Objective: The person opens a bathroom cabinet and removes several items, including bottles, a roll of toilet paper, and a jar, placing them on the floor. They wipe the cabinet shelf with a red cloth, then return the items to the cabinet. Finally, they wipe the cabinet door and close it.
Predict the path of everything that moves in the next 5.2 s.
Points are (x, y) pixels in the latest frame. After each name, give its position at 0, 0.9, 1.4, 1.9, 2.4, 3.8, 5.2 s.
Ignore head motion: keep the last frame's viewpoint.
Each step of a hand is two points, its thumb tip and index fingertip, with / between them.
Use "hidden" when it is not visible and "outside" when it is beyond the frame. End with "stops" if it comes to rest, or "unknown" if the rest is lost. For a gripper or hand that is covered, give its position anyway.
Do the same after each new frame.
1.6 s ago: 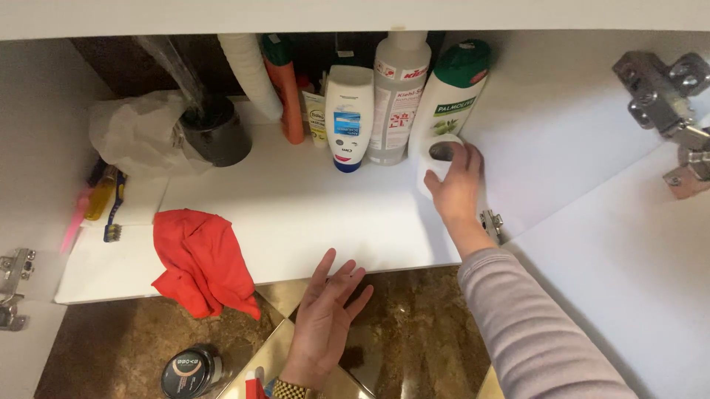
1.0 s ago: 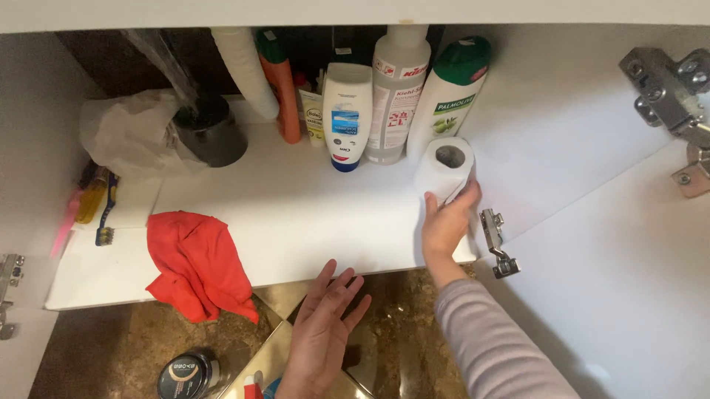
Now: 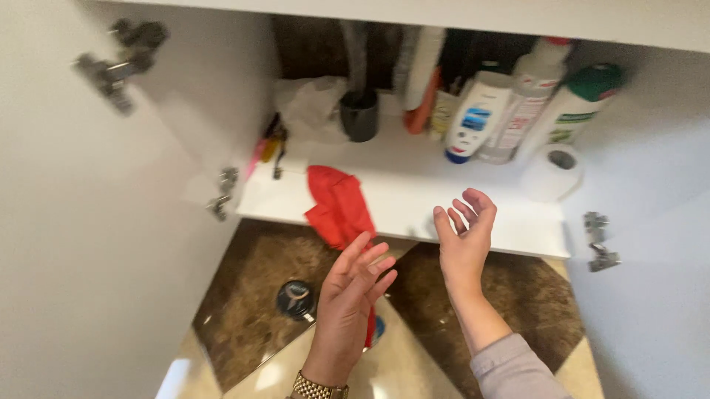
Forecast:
black round jar: (296, 299) (297, 297) (301, 300) (290, 290) (280, 250) (487, 177) (502, 168)
left hand: (373, 266)/(368, 238) (280, 315)/(275, 301) (296, 315)/(282, 291) (276, 306)/(267, 290) (258, 282)/(252, 241) (430, 230)/(430, 205) (283, 252)/(279, 230)
right hand: (442, 210)/(468, 196) (306, 315)/(320, 288) (306, 326)/(322, 292) (299, 314)/(312, 279) (295, 290)/(314, 239) (469, 188)/(513, 174) (323, 201)/(325, 180)

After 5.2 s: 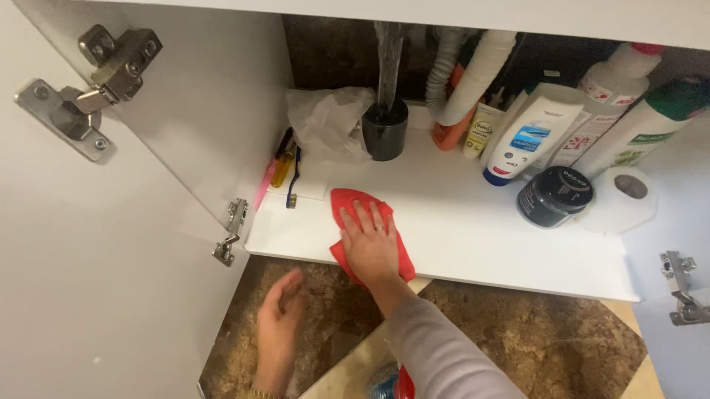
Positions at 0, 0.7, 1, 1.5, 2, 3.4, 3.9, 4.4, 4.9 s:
red cloth: (369, 235) (484, 232) (417, 215) (377, 235) (343, 223) (408, 235) stops
dark blue toothbrush: (294, 178) (294, 178) (294, 178) (294, 178) (294, 178) (287, 161) (283, 166) stops
pink toothbrush: (265, 184) (265, 184) (265, 184) (265, 184) (265, 184) (265, 184) (265, 184) (263, 179) (268, 168)
left hand: (304, 299)/(298, 271) (321, 264)/(283, 245) (317, 263)/(283, 247) (313, 255)/(282, 234) (322, 257)/(283, 232) (284, 209)/(283, 205) (299, 209)/(281, 202) (284, 211)/(275, 203) (283, 210)/(267, 196)
right hand: (345, 233)/(345, 208) (459, 214)/(468, 200) (394, 203)/(401, 187) (345, 239)/(334, 221) (310, 227)/(299, 209) (380, 242)/(370, 219) (377, 244)/(366, 221) stops

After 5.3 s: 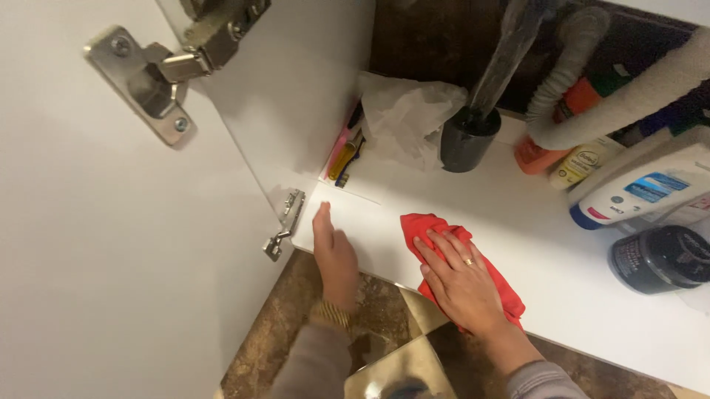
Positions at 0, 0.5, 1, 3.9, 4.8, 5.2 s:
red cloth: (459, 269) (360, 235) (349, 239) (431, 224) hidden (90, 53)
left hand: (336, 233)/(326, 203) (314, 285)/(302, 254) (305, 296)/(297, 265) unknown
right hand: (424, 268)/(417, 241) (330, 239)/(323, 215) (320, 242)/(306, 225) (404, 210)/(407, 187) unknown

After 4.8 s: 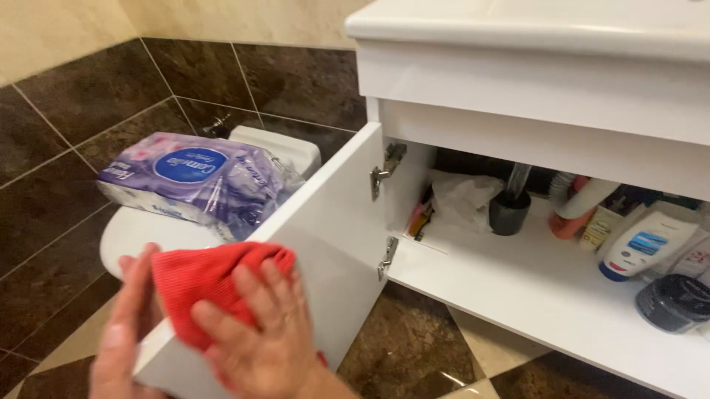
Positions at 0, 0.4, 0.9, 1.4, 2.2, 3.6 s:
red cloth: (225, 288) (363, 184) (222, 319) (297, 245) (215, 313) (296, 313)
left hand: (92, 289)/(134, 222) (151, 329)/(173, 253) (157, 305)/(177, 241) (158, 309)/(182, 240) (169, 317)/(182, 253) (153, 326)/(190, 260)
right hand: (258, 319)/(289, 263) (365, 165)/(375, 131) (205, 346)/(210, 293) (293, 238)/(278, 214) (212, 336)/(216, 282) (305, 283)/(332, 258)

